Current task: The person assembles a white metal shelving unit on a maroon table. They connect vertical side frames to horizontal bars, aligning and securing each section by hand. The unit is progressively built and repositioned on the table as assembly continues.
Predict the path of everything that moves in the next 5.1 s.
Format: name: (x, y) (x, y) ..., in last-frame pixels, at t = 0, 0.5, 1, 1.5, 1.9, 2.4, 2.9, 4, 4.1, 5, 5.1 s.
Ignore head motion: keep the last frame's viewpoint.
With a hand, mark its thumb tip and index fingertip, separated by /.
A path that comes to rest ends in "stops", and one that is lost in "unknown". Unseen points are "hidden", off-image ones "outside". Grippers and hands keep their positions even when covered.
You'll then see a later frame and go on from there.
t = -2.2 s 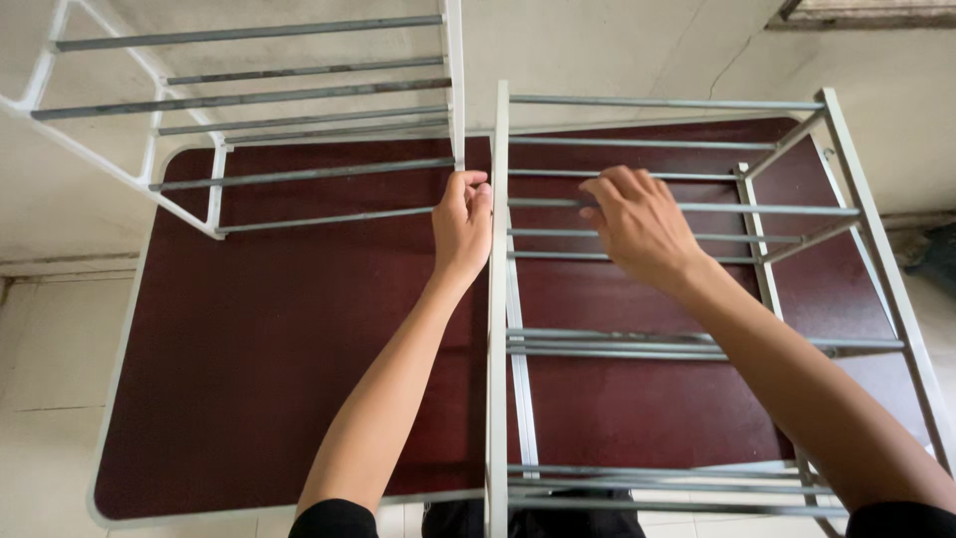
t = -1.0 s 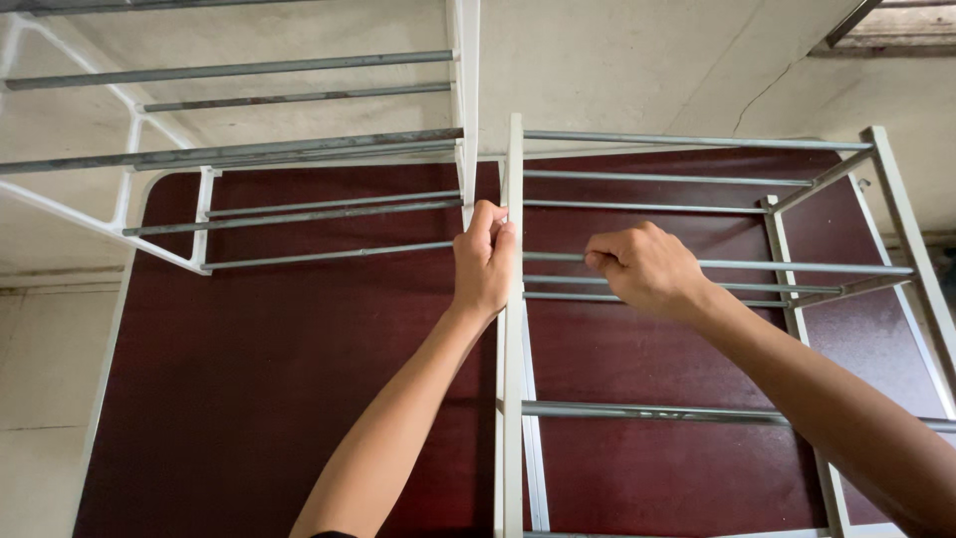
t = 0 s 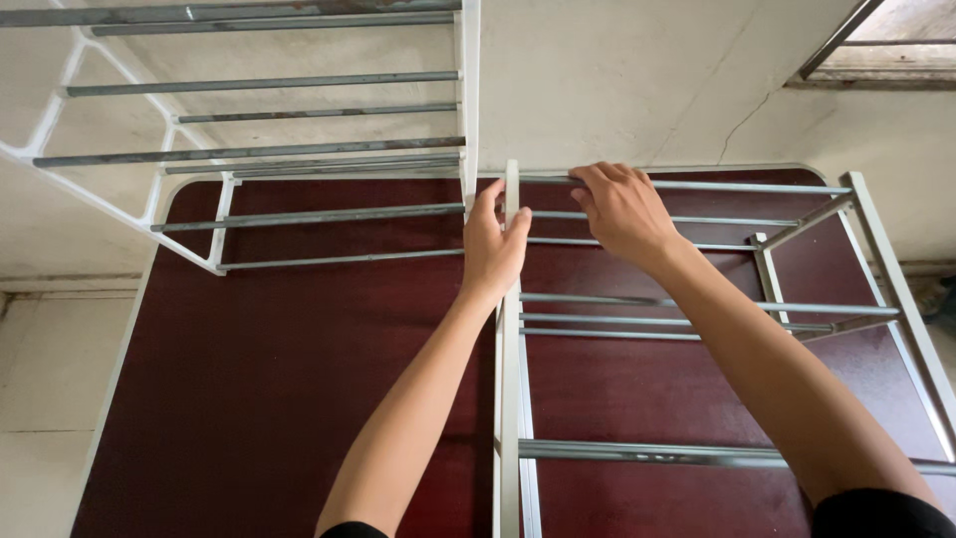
white shelving rack with gray metal bars: (696, 386) (698, 385) (693, 388) (640, 370) (618, 364) (562, 376) (515, 384) (504, 400) (501, 411) (488, 396) (488, 394)
left hand: (524, 209)/(503, 181) (522, 223)/(499, 180) (518, 216)/(504, 176) (601, 308)/(599, 277) (550, 267)/(552, 262) (503, 274)/(495, 269) (643, 316)/(621, 303) (647, 341)/(612, 334) (644, 345)/(612, 333) (606, 200)/(574, 197) (610, 201)/(578, 197)
right hand: (576, 191)/(575, 174) (577, 179)/(565, 176) (575, 192)/(564, 167) (796, 290)/(807, 242) (808, 350)/(847, 291) (752, 375)/(779, 314) (765, 255)/(725, 234) (718, 266)/(729, 228) (704, 278)/(731, 227) (723, 232)/(731, 197) (724, 232)/(733, 195)

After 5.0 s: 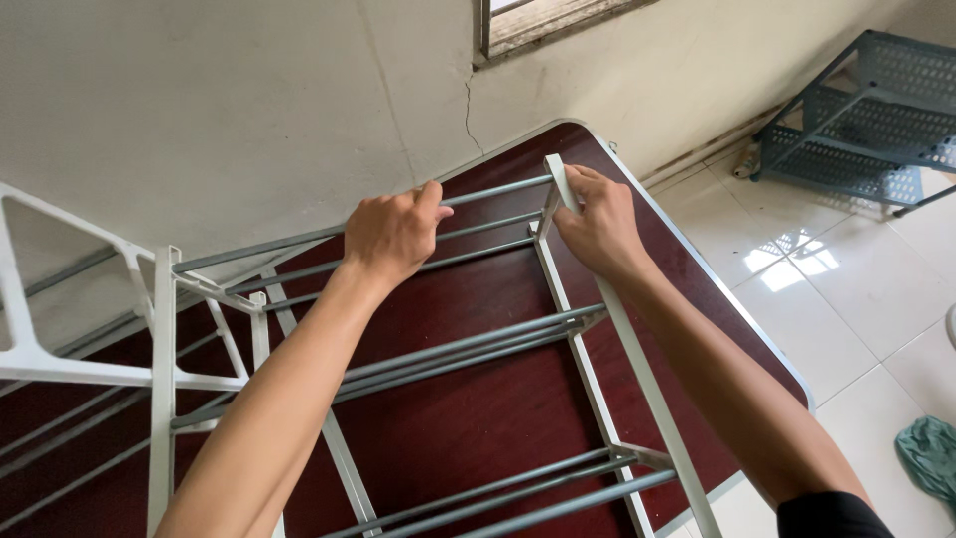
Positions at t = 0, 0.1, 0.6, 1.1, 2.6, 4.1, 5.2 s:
white shelving rack with gray metal bars: (400, 430) (399, 428) (415, 421) (442, 390) (432, 405) (428, 386) (429, 383)
left hand: (452, 205)/(423, 213) (455, 206)/(426, 211) (455, 210)/(441, 183) (529, 417)/(514, 382) (523, 422)/(494, 437) (589, 486)/(560, 494) (602, 477)/(570, 490)
right hand: (559, 200)/(555, 168) (559, 200)/(555, 166) (550, 206)/(554, 167) (614, 329)/(624, 286) (622, 317)/(597, 285) (646, 374)/(618, 358) (640, 360)/(611, 350)

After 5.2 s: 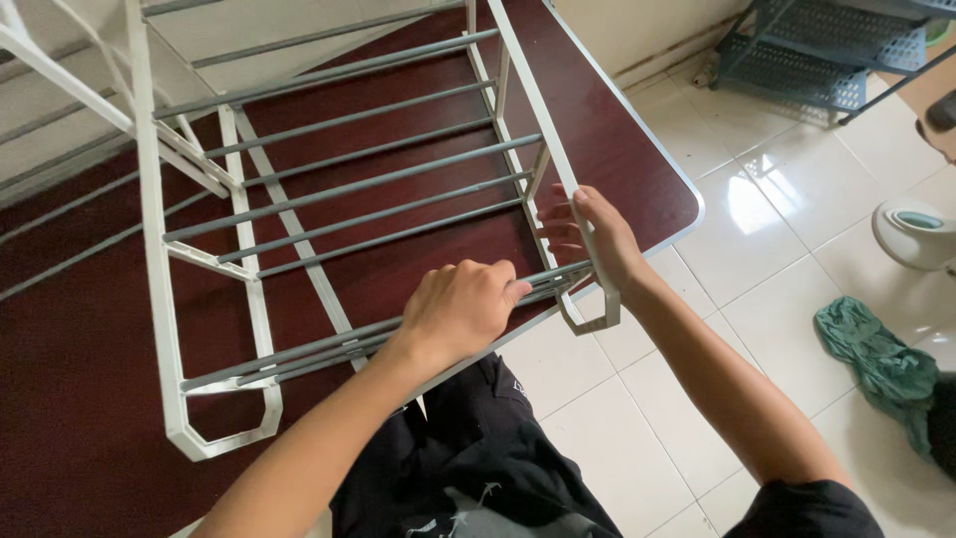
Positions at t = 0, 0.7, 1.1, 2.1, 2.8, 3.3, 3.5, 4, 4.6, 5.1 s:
white shelving rack with gray metal bars: (361, 167) (374, 154) (373, 158) (353, 183) (379, 200) (394, 187) (389, 186) (396, 190) (403, 204) (406, 191)
left hand: (528, 285)/(499, 299) (509, 295)/(489, 294) (515, 299)/(495, 300) (564, 350)/(566, 333) (498, 239)/(495, 225) (522, 238)/(500, 240) (524, 236)/(499, 235) (528, 226)/(514, 233) (536, 241)/(516, 241) (560, 207)/(547, 224)
right hand: (578, 191)/(552, 188) (580, 195)/(554, 200) (574, 201)/(537, 219) (573, 195)/(563, 194) (592, 139)/(557, 152) (585, 135)/(546, 154) (585, 133)/(545, 151) (582, 145)/(548, 156) (583, 163)/(557, 171) (606, 98)/(594, 88)

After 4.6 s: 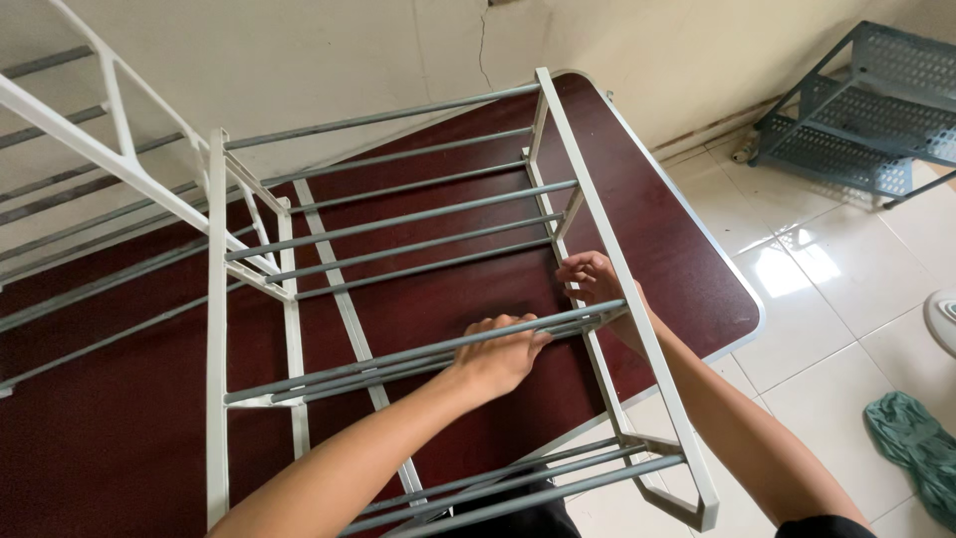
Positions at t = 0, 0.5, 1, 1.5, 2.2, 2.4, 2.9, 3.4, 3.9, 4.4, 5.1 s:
white shelving rack with gray metal bars: (418, 302) (419, 300) (417, 314) (418, 324) (424, 330) (418, 334) (402, 340) (403, 361) (412, 385) (400, 382) (427, 364)
left hand: (548, 337)/(530, 335) (567, 319)/(556, 334) (532, 242)/(537, 241) (523, 258)/(502, 252) (528, 247)/(506, 260) (527, 254)/(502, 266) (519, 236)/(509, 254) (455, 186)/(460, 171) (451, 192)/(460, 177) (453, 184)/(460, 180) (470, 192)/(470, 168)
right hand: (596, 259)/(571, 264) (618, 201)/(606, 189) (612, 156)/(572, 165) (611, 148)/(564, 163) (599, 154)/(558, 166) (590, 165)/(556, 173) (590, 130)/(586, 105) (578, 183)/(574, 112) (578, 172)/(572, 165) (568, 167)/(567, 164) (624, 138)/(609, 113)

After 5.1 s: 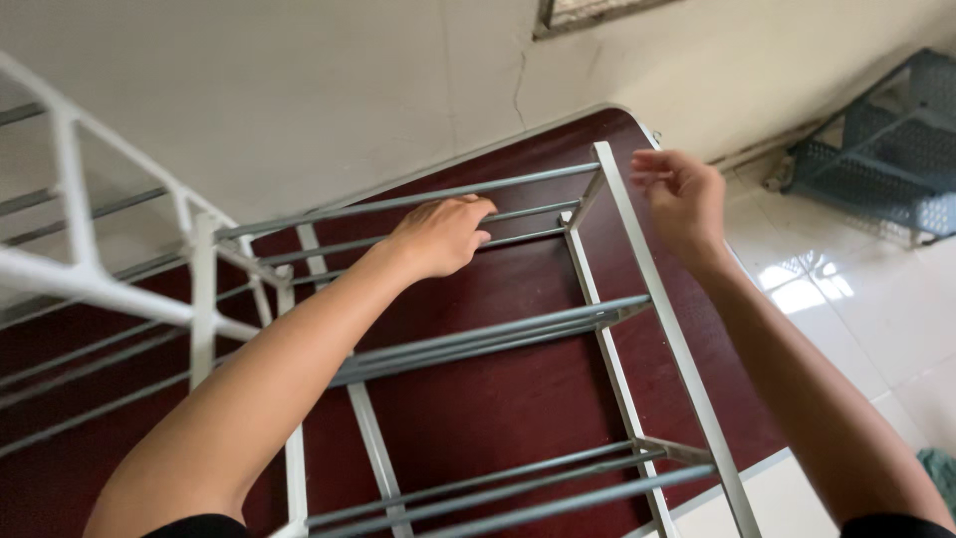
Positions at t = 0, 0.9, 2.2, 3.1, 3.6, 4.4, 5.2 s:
white shelving rack with gray metal bars: (439, 418) (507, 364) (544, 358) (560, 362) (551, 364) (554, 367) (559, 328)
left hand: (489, 235)/(490, 210) (377, 231)/(378, 222) (375, 243)/(369, 216) (380, 232)/(383, 220) (355, 298)/(368, 282) (381, 327)/(383, 319) (386, 290)/(385, 290)
right hand: (652, 178)/(635, 153) (445, 281)/(447, 270) (437, 224)/(430, 217) (427, 226)/(423, 208) (465, 338)/(454, 329) (474, 311)/(466, 305) (480, 276)/(476, 275)

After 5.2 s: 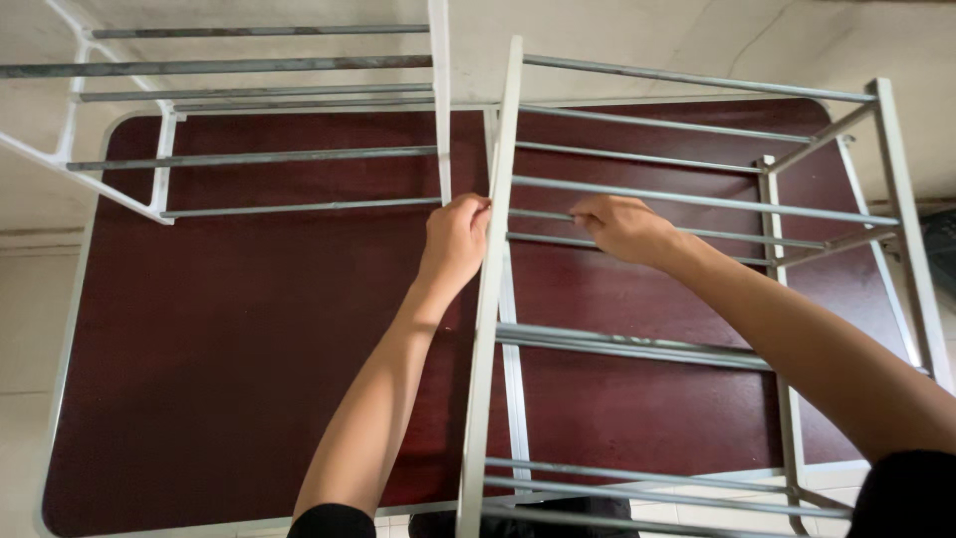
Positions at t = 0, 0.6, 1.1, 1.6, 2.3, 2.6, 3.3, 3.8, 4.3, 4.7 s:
white shelving rack with gray metal bars: (669, 287) (661, 277) (669, 260) (687, 249) (686, 235) (682, 234) (682, 243) (675, 244) (664, 237) (670, 223)
left hand: (492, 204)/(490, 204) (468, 264)/(477, 255) (483, 292)/(487, 276) (497, 285)/(499, 270) (493, 280)/(491, 280) (494, 280)/(492, 278) (483, 285)/(484, 267) (472, 339)/(486, 328) (478, 370)/(481, 353) (482, 367)/(494, 357)
right hand: (583, 217)/(575, 216) (591, 292)/(588, 282) (583, 304)/(580, 272) (593, 295)/(592, 278) (597, 286)/(596, 283) (590, 284)/(594, 294) (617, 305)/(612, 279) (550, 412)/(534, 396) (555, 370)/(560, 359) (563, 367)/(562, 365)

